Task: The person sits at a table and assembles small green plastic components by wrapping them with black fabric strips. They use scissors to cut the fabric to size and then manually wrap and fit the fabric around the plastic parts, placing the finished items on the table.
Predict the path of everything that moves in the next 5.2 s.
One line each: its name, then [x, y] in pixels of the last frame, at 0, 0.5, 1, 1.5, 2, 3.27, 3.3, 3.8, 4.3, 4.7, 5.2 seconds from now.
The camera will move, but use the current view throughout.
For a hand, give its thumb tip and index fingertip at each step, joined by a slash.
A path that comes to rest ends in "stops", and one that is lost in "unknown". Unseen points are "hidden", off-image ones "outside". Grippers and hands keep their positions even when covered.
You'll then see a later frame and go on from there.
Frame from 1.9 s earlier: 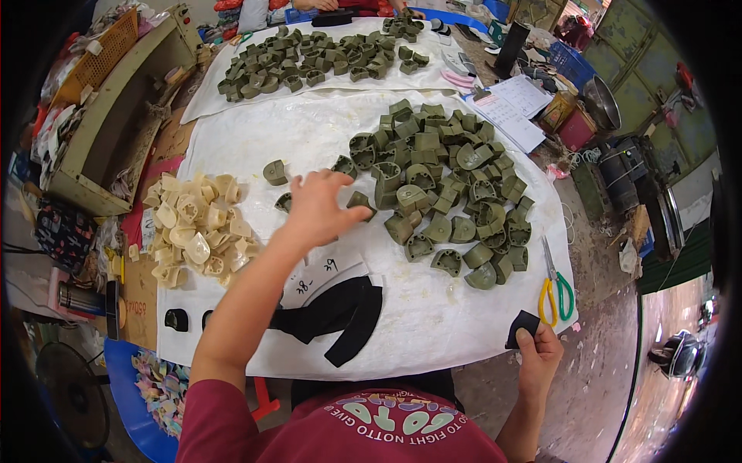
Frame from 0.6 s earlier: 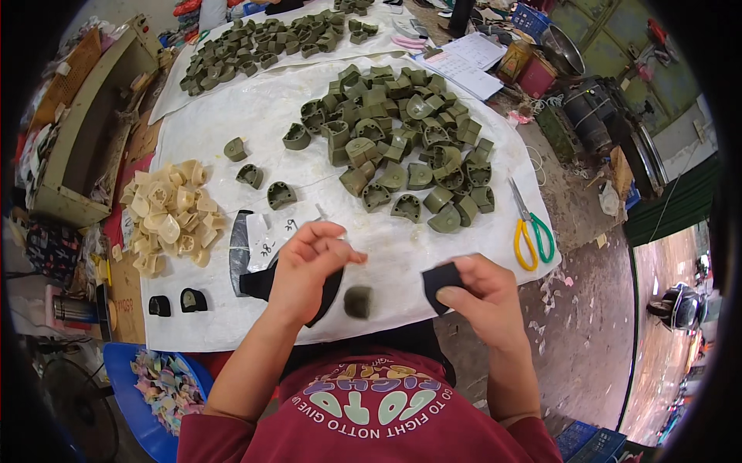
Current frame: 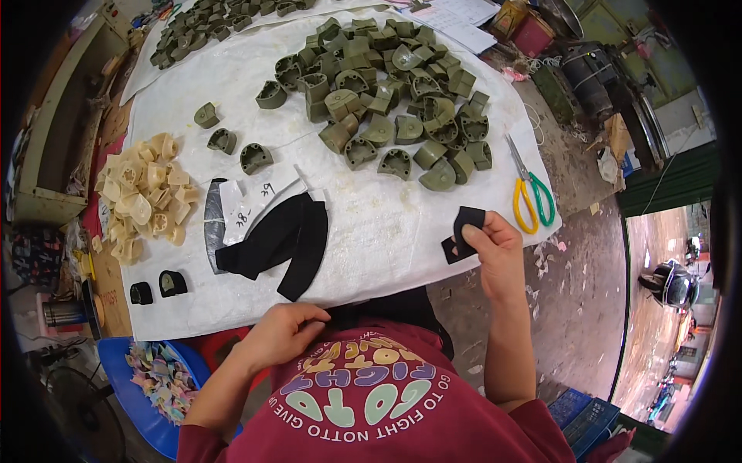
green plastic heel piece: hidden hidden hidden [366, 328] [314, 224] [301, 213] [302, 215] [319, 290] [310, 276] [338, 257] [313, 209]
black fabric strip: [464, 231] [462, 274] [423, 297] [440, 320] [352, 251] [350, 215] [353, 214] [344, 186] [344, 223] [400, 183] [364, 219]
left hand: [323, 325]/[328, 314] [344, 314]/[336, 293] [354, 311]/[352, 289] [354, 333]/[355, 313] [291, 220]/[310, 198] [299, 230]/[302, 192] [299, 232]/[304, 194] [282, 293]/[342, 259] [283, 288]/[336, 249] [328, 271]/[345, 231] [306, 218]/[309, 184]
right hand: [462, 230]/[459, 221] [462, 273]/[461, 264] [422, 299]/[419, 294] [439, 326]/[431, 316] [354, 242]/[341, 213] [354, 225]/[343, 205] [356, 221]/[347, 199] [357, 220]/[360, 199] [402, 204]/[378, 211] [399, 179]/[386, 169] [376, 211]/[362, 198]

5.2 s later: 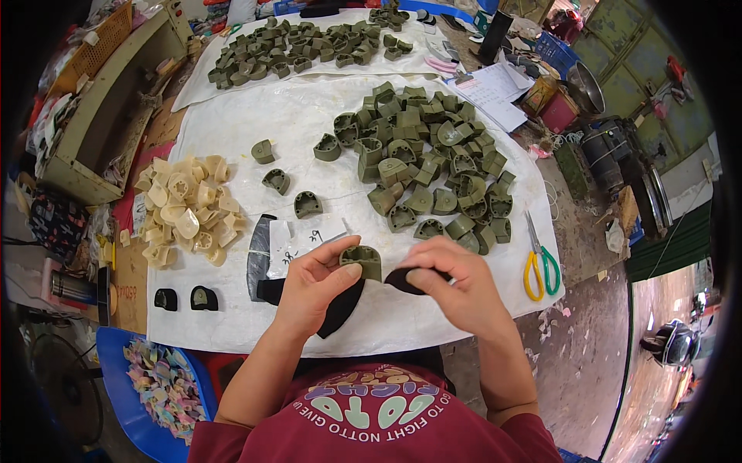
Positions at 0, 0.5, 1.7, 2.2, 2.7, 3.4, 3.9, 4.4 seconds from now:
green plastic heel piece: [361, 263] [363, 266] [352, 260] [387, 295] [398, 272] [384, 285] [390, 296] [395, 296]
black fabric strip: [406, 279] [385, 284] [384, 268] [428, 264] [434, 268] [431, 274] [416, 294] [404, 296]
left hand: [355, 271]/[358, 241] [339, 256]/[362, 245] [369, 280]/[339, 222] [396, 316]/[345, 232] [399, 306]/[345, 223] [397, 307]/[375, 253] [399, 324]/[393, 283] [392, 331]/[397, 279]
right hand: [416, 274]/[407, 262] [393, 282]/[384, 228] [398, 310]/[403, 272] [416, 286]/[405, 276] [420, 280]/[419, 259] [406, 295]/[410, 269] [414, 286]/[413, 273] [413, 309]/[418, 297]

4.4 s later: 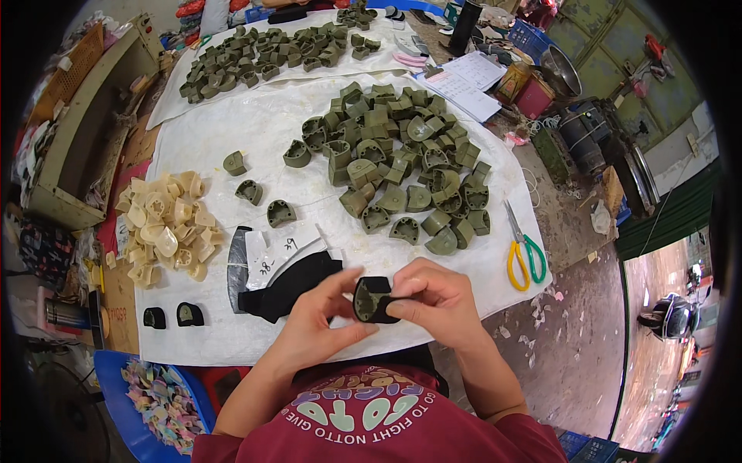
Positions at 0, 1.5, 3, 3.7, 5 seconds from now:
green plastic heel piece: [371, 300] [368, 301] [367, 311] [365, 277] [363, 283]
black fabric strip: [380, 299] [368, 301] [362, 311] [366, 274] [352, 285]
left hand: [372, 334]/[372, 282] [375, 324]/[377, 278] [348, 310]/[359, 277] [371, 294]/[351, 249] [360, 313]/[328, 237]
right hand: [390, 311]/[394, 299] [375, 317]/[381, 310] [376, 310]/[368, 280] [366, 276]/[358, 249] [370, 272]/[348, 261]

